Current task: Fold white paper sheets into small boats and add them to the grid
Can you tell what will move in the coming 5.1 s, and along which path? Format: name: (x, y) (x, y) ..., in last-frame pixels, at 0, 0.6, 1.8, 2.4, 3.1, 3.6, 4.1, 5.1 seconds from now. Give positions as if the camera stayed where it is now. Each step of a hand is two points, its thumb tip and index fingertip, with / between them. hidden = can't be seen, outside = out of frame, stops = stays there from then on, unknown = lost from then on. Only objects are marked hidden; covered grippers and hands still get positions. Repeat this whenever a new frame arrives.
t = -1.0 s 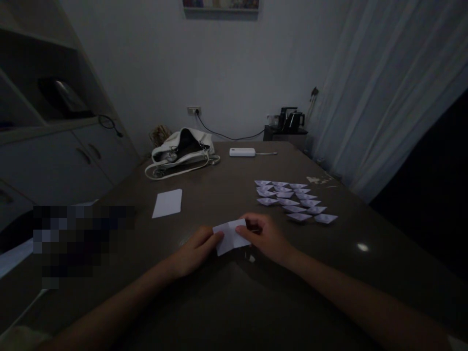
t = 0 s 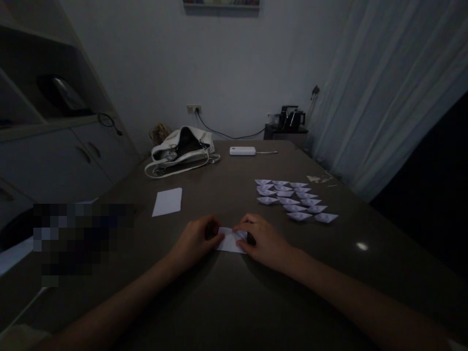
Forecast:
left hand: (223, 235)/(221, 230) (222, 239)/(231, 240) (224, 241)/(233, 244) (223, 241)/(232, 244) (223, 232)/(230, 229) (223, 236)/(228, 232) (217, 238)/(227, 234) (217, 239)/(218, 234)
right hand: (238, 242)/(232, 233) (239, 243)/(233, 235) (239, 242)/(233, 236) (239, 241)/(234, 236) (239, 239)/(236, 238) (237, 238)/(235, 239) (238, 238)/(234, 238) (236, 242)/(221, 242)

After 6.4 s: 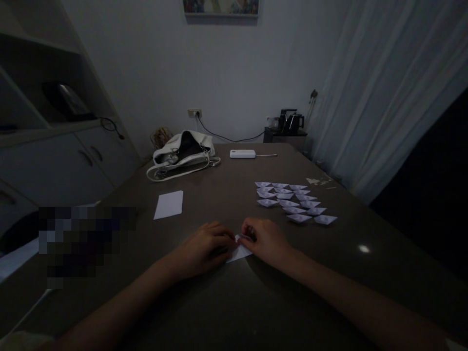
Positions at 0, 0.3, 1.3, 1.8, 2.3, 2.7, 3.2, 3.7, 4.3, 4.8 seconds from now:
right hand: (242, 239)/(243, 236) (244, 240)/(242, 240) (245, 247)/(244, 250) (247, 248)/(244, 252) (246, 248)/(242, 252) (247, 248)/(243, 252) (249, 248)/(245, 251) (253, 246)/(244, 250) (264, 246)/(254, 250) (251, 260)/(247, 248)

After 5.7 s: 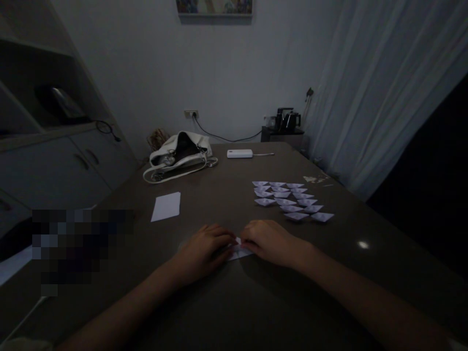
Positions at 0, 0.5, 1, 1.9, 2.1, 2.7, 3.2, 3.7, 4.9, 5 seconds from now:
folded white paper: (239, 250) (238, 250) (238, 250) (238, 250) (238, 249) (238, 249) (242, 248) (239, 249) (234, 239) (234, 238)
left hand: (232, 251)/(240, 246) (230, 248)/(235, 248) (230, 246)/(237, 246) (218, 252)/(233, 257) (212, 252)/(228, 260) (211, 255)/(222, 262) (234, 256)/(237, 258) (229, 251)/(219, 260) (228, 241)/(228, 236) (227, 237)/(227, 232)
right hand: (245, 244)/(245, 246) (243, 243)/(243, 243) (246, 242)/(245, 240) (259, 236)/(248, 247) (264, 235)/(253, 246) (265, 237)/(254, 247) (265, 238)/(254, 247) (265, 238)/(255, 248) (239, 237)/(243, 240) (239, 232)/(244, 240)

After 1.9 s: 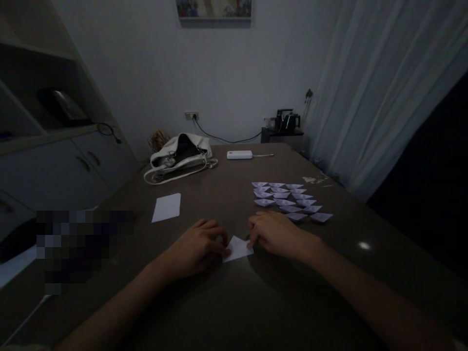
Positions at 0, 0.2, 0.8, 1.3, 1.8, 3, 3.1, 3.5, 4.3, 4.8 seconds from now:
folded white paper: (238, 250) (237, 249) (237, 249) (241, 248) (238, 249) (233, 239) (233, 238) (233, 236) (232, 240) (233, 251)
left hand: (217, 252)/(232, 257) (211, 252)/(228, 260) (210, 255)/(222, 262) (234, 256)/(237, 258) (228, 251)/(219, 260) (227, 241)/(227, 236) (226, 237)/(226, 232) (229, 240)/(227, 226) (226, 243)/(226, 243) (226, 259)/(226, 257)
right hand: (258, 236)/(248, 248) (263, 235)/(252, 246) (264, 238)/(253, 247) (264, 238)/(253, 247) (264, 238)/(254, 248) (238, 237)/(242, 240) (238, 232)/(243, 240) (237, 230)/(244, 240) (237, 241)/(239, 239) (242, 256)/(239, 254)

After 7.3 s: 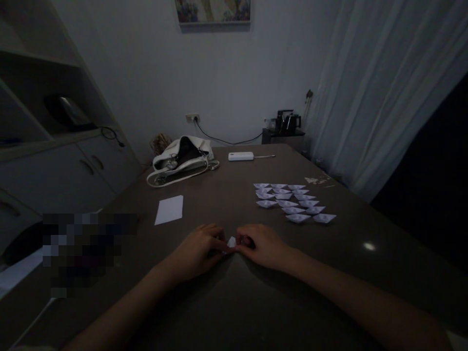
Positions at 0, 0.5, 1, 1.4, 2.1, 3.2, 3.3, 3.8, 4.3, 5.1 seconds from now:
left hand: (223, 252)/(232, 256) (220, 254)/(226, 261) (226, 249)/(228, 249) (225, 242)/(230, 243) (229, 238)/(234, 240) (234, 247)/(235, 246) (233, 242)/(233, 249) (233, 244)/(226, 256) (233, 243)/(228, 254) (233, 243)/(228, 252)
right hand: (237, 248)/(239, 246) (249, 243)/(252, 242) (245, 252)/(239, 239) (240, 237)/(238, 234) (238, 241)/(232, 233) (237, 236)/(236, 237) stops

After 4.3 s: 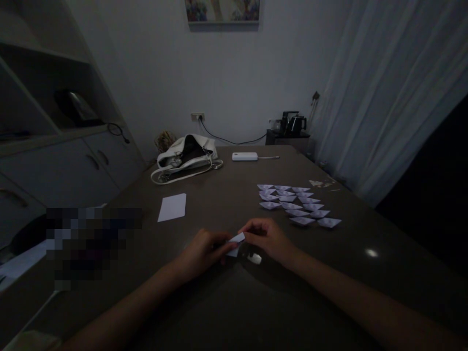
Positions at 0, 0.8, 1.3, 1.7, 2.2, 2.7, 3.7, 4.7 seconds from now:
left hand: (237, 244)/(231, 254) (237, 243)/(231, 253) (234, 239)/(229, 253) (236, 243)/(232, 255) (234, 240)/(231, 251) (233, 237)/(229, 251) (230, 232)/(227, 250) (232, 237)/(231, 241)
right hand: (240, 236)/(240, 236) (238, 235)/(237, 236) (239, 235)/(238, 236) (236, 240)/(237, 242) (237, 236)/(239, 241) (240, 232)/(240, 236) (244, 226)/(243, 228) (241, 231)/(238, 234)

